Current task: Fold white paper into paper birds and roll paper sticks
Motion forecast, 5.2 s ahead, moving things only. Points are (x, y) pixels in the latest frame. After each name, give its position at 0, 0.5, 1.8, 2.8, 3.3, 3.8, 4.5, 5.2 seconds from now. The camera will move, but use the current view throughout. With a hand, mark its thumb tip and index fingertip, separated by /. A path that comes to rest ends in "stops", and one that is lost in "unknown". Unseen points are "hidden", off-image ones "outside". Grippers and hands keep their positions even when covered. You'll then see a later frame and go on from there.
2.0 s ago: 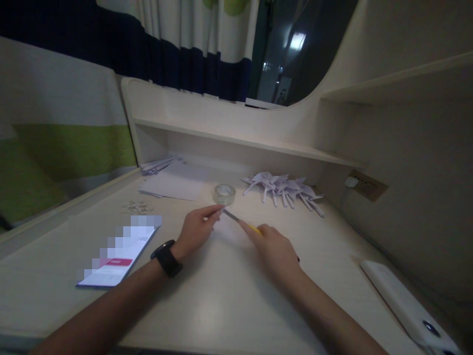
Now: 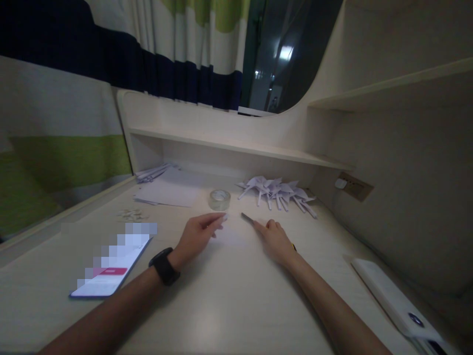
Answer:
yellow utility knife: (264, 229) (265, 229) hidden (281, 231) stops
rolled white paper stick: (219, 221) (211, 238) (245, 218) (263, 232) (265, 245) (264, 248) (252, 215) (252, 216)
left hand: (223, 219)/(227, 217) (222, 218)/(227, 219) (263, 214)/(260, 217) (271, 218)/(269, 216) (270, 220)/(271, 219) (269, 220)/(269, 221) (244, 202)/(242, 204) (229, 246)/(229, 237)
right hand: (266, 236)/(255, 222) (268, 237)/(255, 222) (266, 218)/(263, 217) (271, 218)/(270, 219) (273, 224)/(270, 221) (272, 225)/(270, 222) (265, 227)/(262, 228) (236, 243)/(239, 238)

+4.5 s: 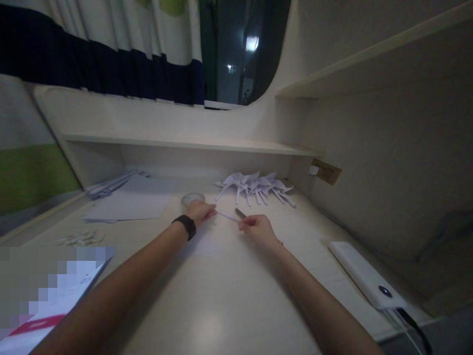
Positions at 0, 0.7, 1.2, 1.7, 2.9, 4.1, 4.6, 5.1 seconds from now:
white folded paper square: (205, 244) (202, 252) (197, 267) (199, 272) (205, 254) (196, 255) (200, 255) (203, 246)
left hand: (219, 203)/(217, 205) (202, 255)/(203, 245) (189, 246)/(189, 253) (181, 252)/(177, 260) (173, 234)/(174, 239) (189, 246)/(188, 253) (193, 246)/(193, 251) (210, 261)/(218, 227)
right hand: (241, 227)/(239, 228) (212, 249)/(216, 243) (218, 250)/(218, 252) (242, 250)/(240, 250) (254, 233)/(254, 234) (208, 256)/(206, 241) (223, 250)/(220, 253) (217, 234)/(216, 234)

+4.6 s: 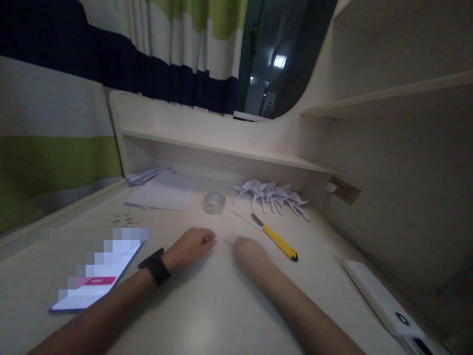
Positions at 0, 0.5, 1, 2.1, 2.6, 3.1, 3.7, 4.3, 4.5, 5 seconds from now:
white folded paper square: (224, 249) (235, 240) (243, 241) (232, 236) (233, 231) (241, 239) (229, 263) (230, 258) (228, 258) (224, 252)
left hand: (218, 240)/(216, 246) (239, 255)/(243, 226) (230, 240)/(236, 237) (219, 226)/(224, 220) (219, 225)/(218, 224) (221, 230)/(223, 227) (220, 262)/(234, 249) (225, 245)/(236, 234) (226, 231)/(231, 229) (226, 228)/(231, 229)
right hand: (241, 250)/(237, 252) (243, 233)/(241, 233) (251, 216)/(251, 216) (240, 232)/(255, 202) (251, 231)/(248, 233) (261, 236)/(254, 233) (255, 250)/(244, 239) (257, 258)/(253, 251) (257, 257)/(248, 244) (248, 259)/(237, 253)

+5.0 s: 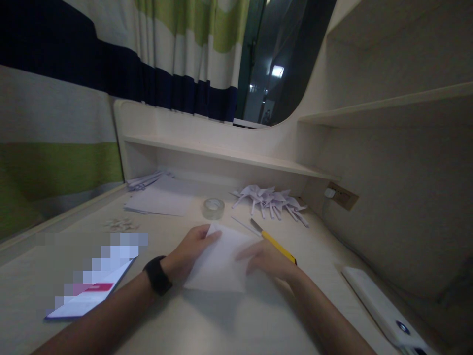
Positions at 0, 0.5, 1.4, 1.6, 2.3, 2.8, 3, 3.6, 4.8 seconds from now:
white folded paper square: (222, 258) (230, 256) (239, 253) (239, 254) (240, 253) (242, 249) (242, 248) (242, 248) (246, 250)
left hand: (224, 233)/(229, 234) (232, 241)/(229, 254) (232, 245)/(231, 242) (231, 245)/(230, 236) (231, 242)/(232, 234) (230, 239)/(229, 233) (230, 240)/(231, 235) (229, 238)/(230, 232) (230, 239)/(232, 236)
right hand: (246, 265)/(235, 259) (239, 242)/(249, 229) (243, 238)/(244, 231) (240, 240)/(239, 239) (238, 240)/(247, 234) (240, 242)/(248, 231) (239, 242)/(250, 230) (240, 242)/(249, 232) (264, 225)/(263, 225)

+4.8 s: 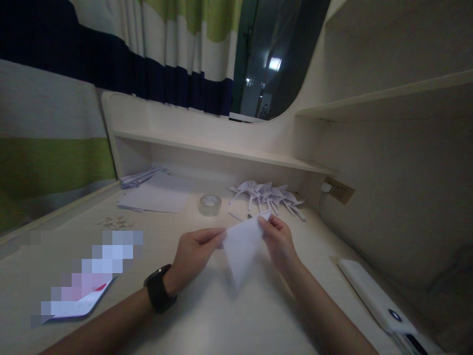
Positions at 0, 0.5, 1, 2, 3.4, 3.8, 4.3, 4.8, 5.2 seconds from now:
white folded paper square: (242, 246) (242, 248) (240, 252) (240, 262) (243, 276) stops
left hand: (226, 235)/(228, 231) (226, 236)/(229, 232) (227, 238)/(228, 233) (244, 230)/(248, 228) (246, 243)/(253, 231) stops
right hand: (261, 220)/(259, 220) (268, 219)/(265, 219) (270, 218)/(268, 217) (242, 246)/(240, 242) (257, 225)/(255, 227) (257, 224)/(257, 231) (256, 225)/(256, 230) (258, 227)/(256, 229) (256, 229)/(255, 233)

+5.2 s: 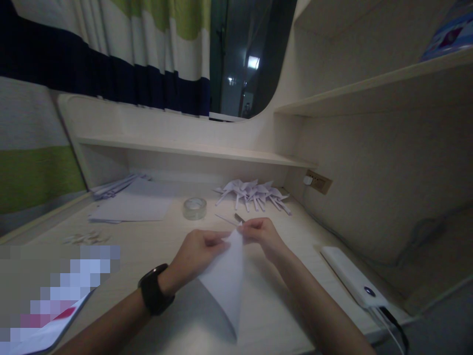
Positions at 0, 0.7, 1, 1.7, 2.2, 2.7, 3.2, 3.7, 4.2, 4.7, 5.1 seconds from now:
white folded paper square: (226, 277) (227, 277) (224, 269) (219, 253) (215, 248) (208, 241) (205, 238) (201, 234) (202, 232) (203, 231) (224, 249)
left hand: (228, 244)/(234, 233) (229, 244)/(236, 237) (226, 238)/(230, 234) (219, 227)/(219, 225) (216, 222)/(214, 222) (208, 217)/(207, 215) (205, 215)/(203, 214) (200, 211)/(196, 208) (200, 209)/(196, 206) (199, 208)/(195, 205) (218, 219)/(212, 200)
right hand: (238, 229)/(238, 232) (241, 225)/(241, 230) (233, 232)/(232, 240) (224, 238)/(232, 249) (221, 243)/(229, 251) (219, 255)/(229, 261) (219, 259)/(228, 263) (219, 264)/(227, 267) (219, 266)/(229, 265) (227, 254)/(232, 254) (230, 243)/(236, 249)

